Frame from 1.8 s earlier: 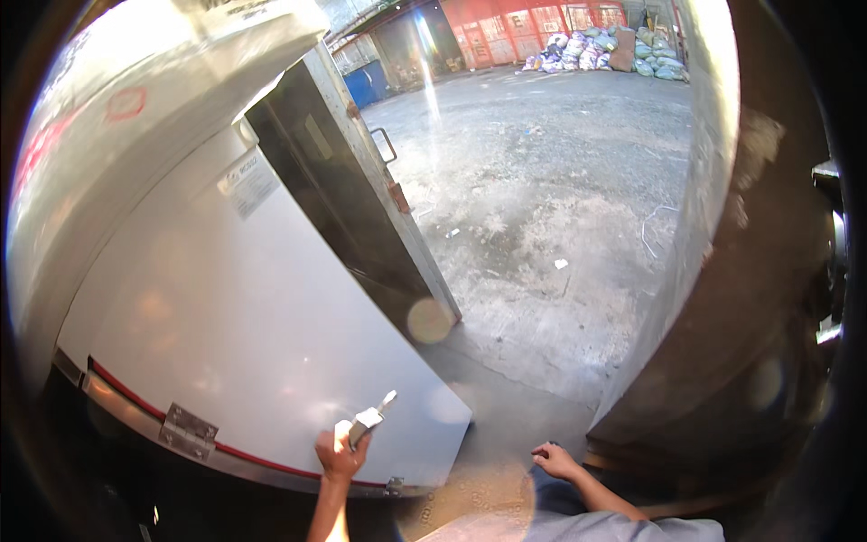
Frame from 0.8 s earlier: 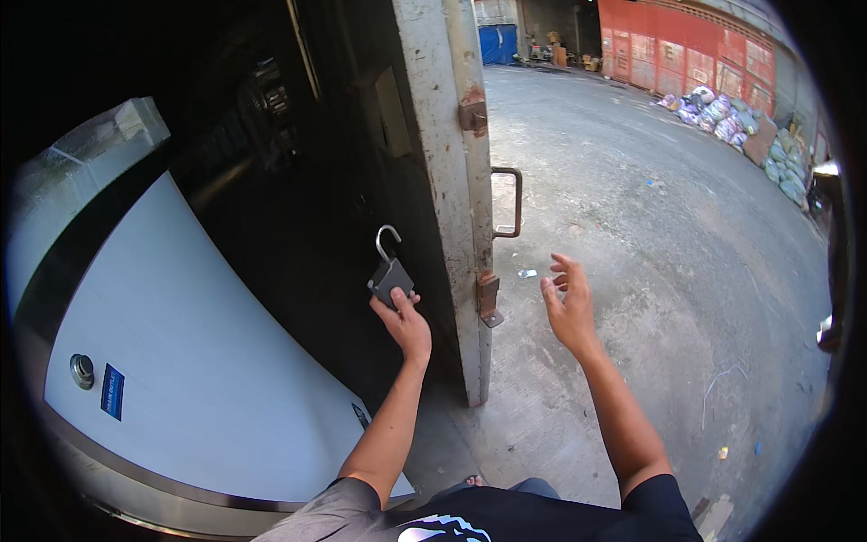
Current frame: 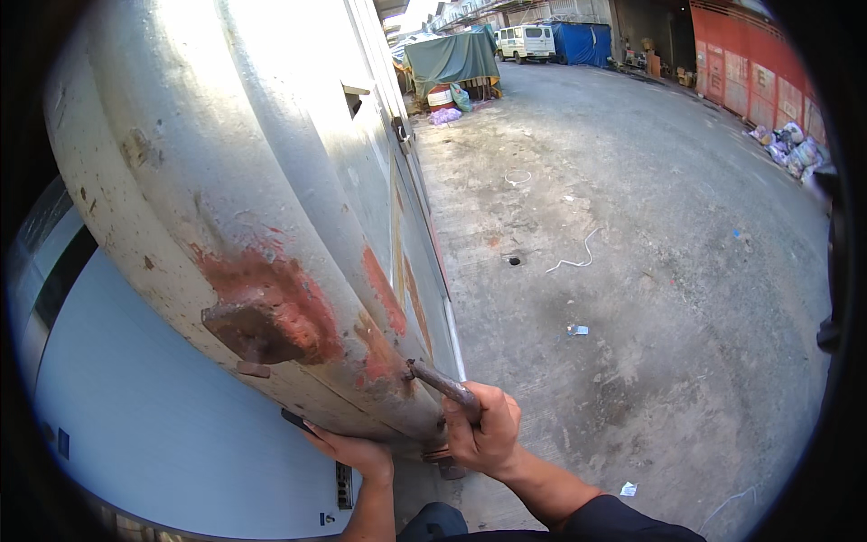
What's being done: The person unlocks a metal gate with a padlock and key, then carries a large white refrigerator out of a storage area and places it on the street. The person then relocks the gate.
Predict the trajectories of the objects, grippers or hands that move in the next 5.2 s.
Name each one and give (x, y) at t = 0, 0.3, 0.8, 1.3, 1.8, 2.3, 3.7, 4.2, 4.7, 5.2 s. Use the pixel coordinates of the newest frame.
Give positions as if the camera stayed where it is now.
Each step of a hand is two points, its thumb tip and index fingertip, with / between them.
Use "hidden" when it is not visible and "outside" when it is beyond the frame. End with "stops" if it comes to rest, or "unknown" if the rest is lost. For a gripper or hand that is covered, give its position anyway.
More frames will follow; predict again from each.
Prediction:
large white refrigerator: (156, 400) (156, 400) (156, 400) (156, 400) (156, 400) (156, 400) (208, 445) (197, 444) (194, 422) (220, 469)
dark padlock with keys: (297, 420) (300, 404) (316, 355) (322, 340) (323, 475) (286, 440) (275, 338) (296, 332) (266, 330) (307, 336)
gray metal sliding gate: (366, 339) (361, 324) (385, 300) (425, 238) (416, 225) stops
left hand: (307, 424)/(299, 409) (310, 409)/(307, 394) (322, 355)/(321, 345) (320, 351)/(327, 345) (325, 487)/(314, 484) unknown
right hand: (441, 401)/(455, 388) (445, 374)/(455, 364) (446, 310)/(454, 302) (471, 253)/(477, 237) (331, 456)/(322, 444) (268, 412)/(259, 411) (252, 319)/(246, 312) (275, 304)/(260, 292) (236, 292)/(234, 284) (233, 313)/(246, 311)

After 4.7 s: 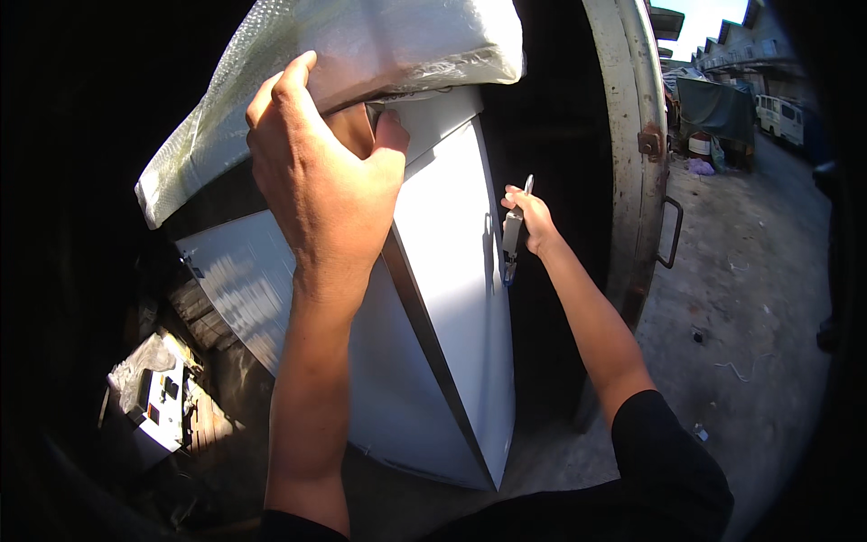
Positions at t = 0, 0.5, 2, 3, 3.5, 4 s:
large white refrigerator: (393, 271) (396, 321) (395, 384) (473, 499) (511, 515) hidden
dark padlock with keys: (512, 230) (547, 240) (626, 300) (653, 420) (719, 427) (771, 449)
left hand: (385, 122)/(311, 56) (97, 257)/(117, 233) unknown
right hand: (509, 192)/(505, 190) (516, 193)/(514, 204) (625, 266)/(629, 250) (649, 408)/(645, 354) (729, 422)/(711, 376) (789, 445)/(770, 408)

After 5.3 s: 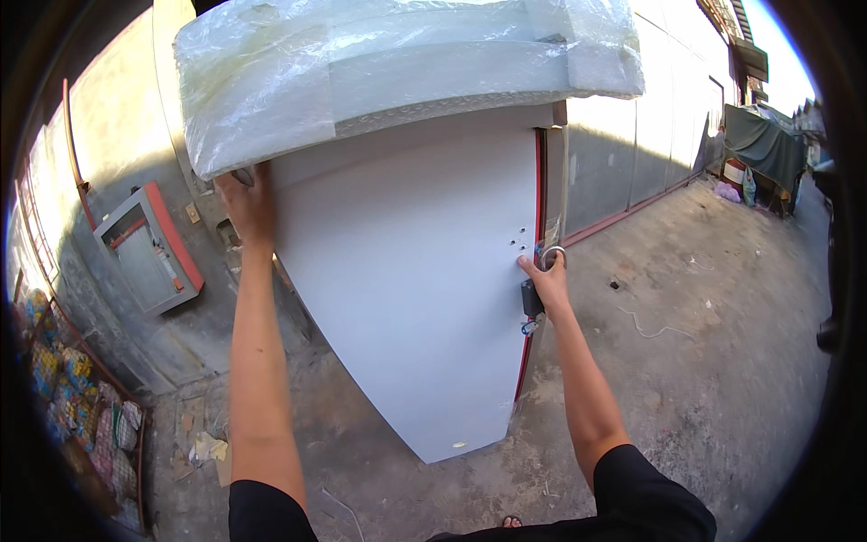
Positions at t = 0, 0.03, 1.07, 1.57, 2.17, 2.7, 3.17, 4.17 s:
large white refrigerator: (413, 257) (412, 261) (332, 321) (267, 336) (363, 364) stops
dark padlock with keys: (531, 295) (534, 302) (410, 520) outside outside (255, 489) (229, 396) (324, 307)
left hand: (262, 153)/(231, 145) (257, 157)/(224, 149) (121, 237)/(112, 219) (86, 251)/(101, 236) (124, 391)/(133, 381) (234, 475)/(242, 474) (107, 298)/(114, 301) (268, 176)/(284, 176)
right hand: (520, 254)/(550, 248) (523, 262)/(555, 256) (399, 500)/(488, 482) outside outside (250, 484)/(256, 483) (228, 387)/(232, 389) (330, 296)/(333, 300)

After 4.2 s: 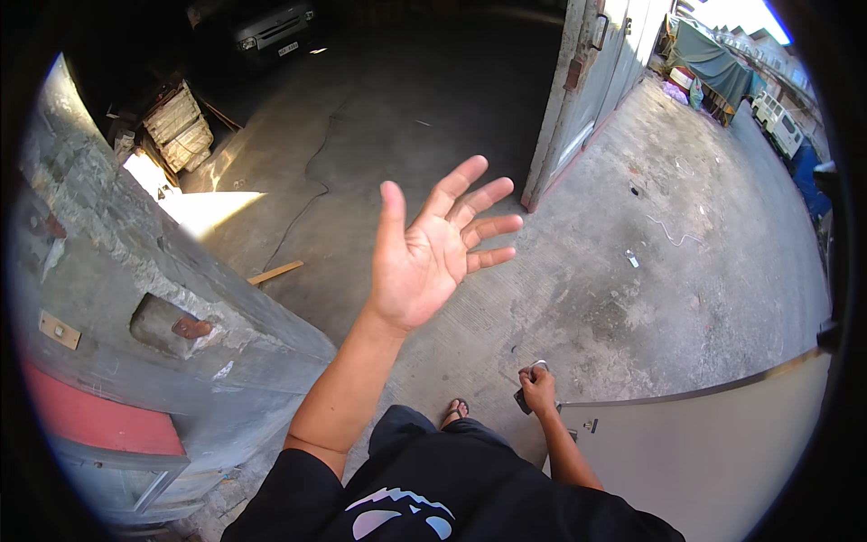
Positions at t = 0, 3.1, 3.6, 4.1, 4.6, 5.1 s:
dark padlock with keys: (526, 397) (408, 393) (404, 448) (207, 423) (137, 376) (138, 353)
gray metal sliding gate: (583, 47) hidden (572, 67) (548, 54) (520, 59) (483, 59)
left hand: (410, 166)/(503, 160) (418, 380)/(422, 401) (405, 435)/(411, 448) (196, 412)/(187, 413) (141, 351)/(119, 362) (137, 327)/(115, 338)

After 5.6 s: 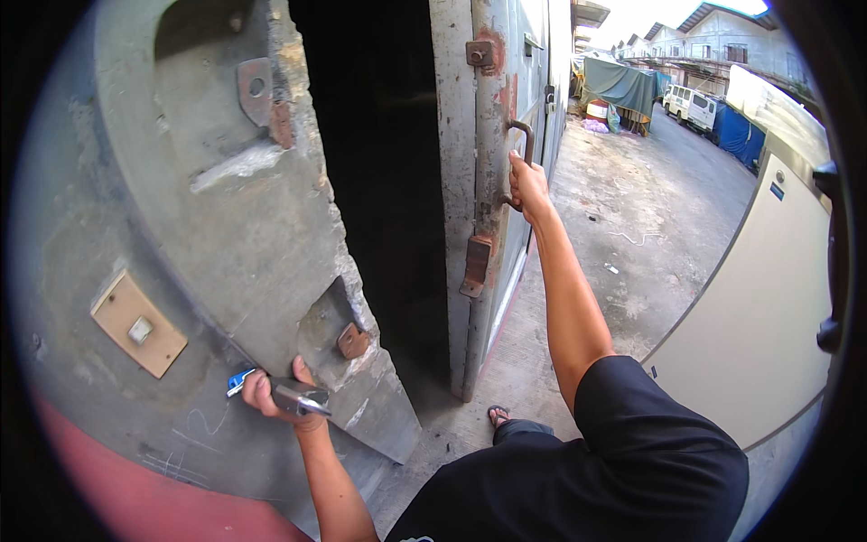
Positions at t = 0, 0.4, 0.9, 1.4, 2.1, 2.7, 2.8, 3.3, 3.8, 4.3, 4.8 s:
dark padlock with keys: (293, 396) (324, 357) (328, 352) (324, 354) (530, 340) (576, 230) (578, 222) (570, 245) (619, 246) (640, 295) (592, 57)
gray metal sliding gate: (488, 163) (495, 159) (477, 188) (472, 195) (470, 202) (470, 202) (470, 202) (470, 202) (468, 182) (473, 197) (479, 191)
left hand: (293, 360)/(260, 380) (324, 318)/(294, 337) (325, 317)/(297, 334) (323, 321)/(292, 338) (532, 373)/(490, 335) (486, 377)/(474, 378) (495, 351)/(487, 366) (353, 296)/(380, 298) (529, 213)/(503, 212) (526, 205)/(534, 245) (417, 312)/(417, 312)
right hand: (511, 151)/(519, 173) (521, 155)/(529, 180) (503, 189)/(507, 231) (487, 198)/(496, 244) (526, 370)/(505, 315) (590, 229)/(550, 205) (594, 221)/(555, 196) (580, 258)/(544, 226) (622, 270)/(591, 228) (662, 314)/(624, 266) (700, 236)/(631, 201)

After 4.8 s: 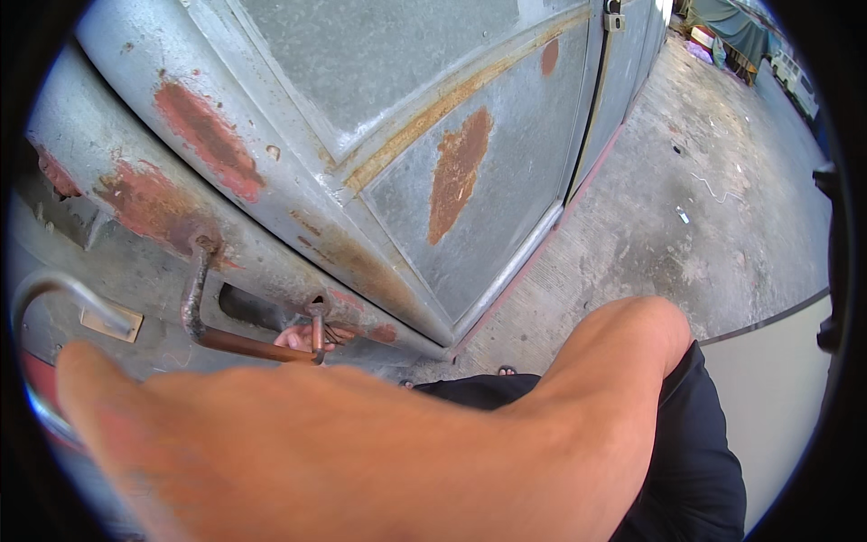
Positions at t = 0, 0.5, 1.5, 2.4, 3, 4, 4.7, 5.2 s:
dark padlock with keys: (54, 379) (197, 423) (325, 426) (301, 314) (298, 327) (314, 320) (314, 309) (320, 305)
left hand: (290, 328)/(301, 320) (306, 306)/(316, 314) (274, 428)/(291, 417) (267, 276)/(265, 267) (279, 276)/(280, 266) (300, 276)/(297, 280) (306, 280)/(298, 279) (320, 294)/(299, 274)

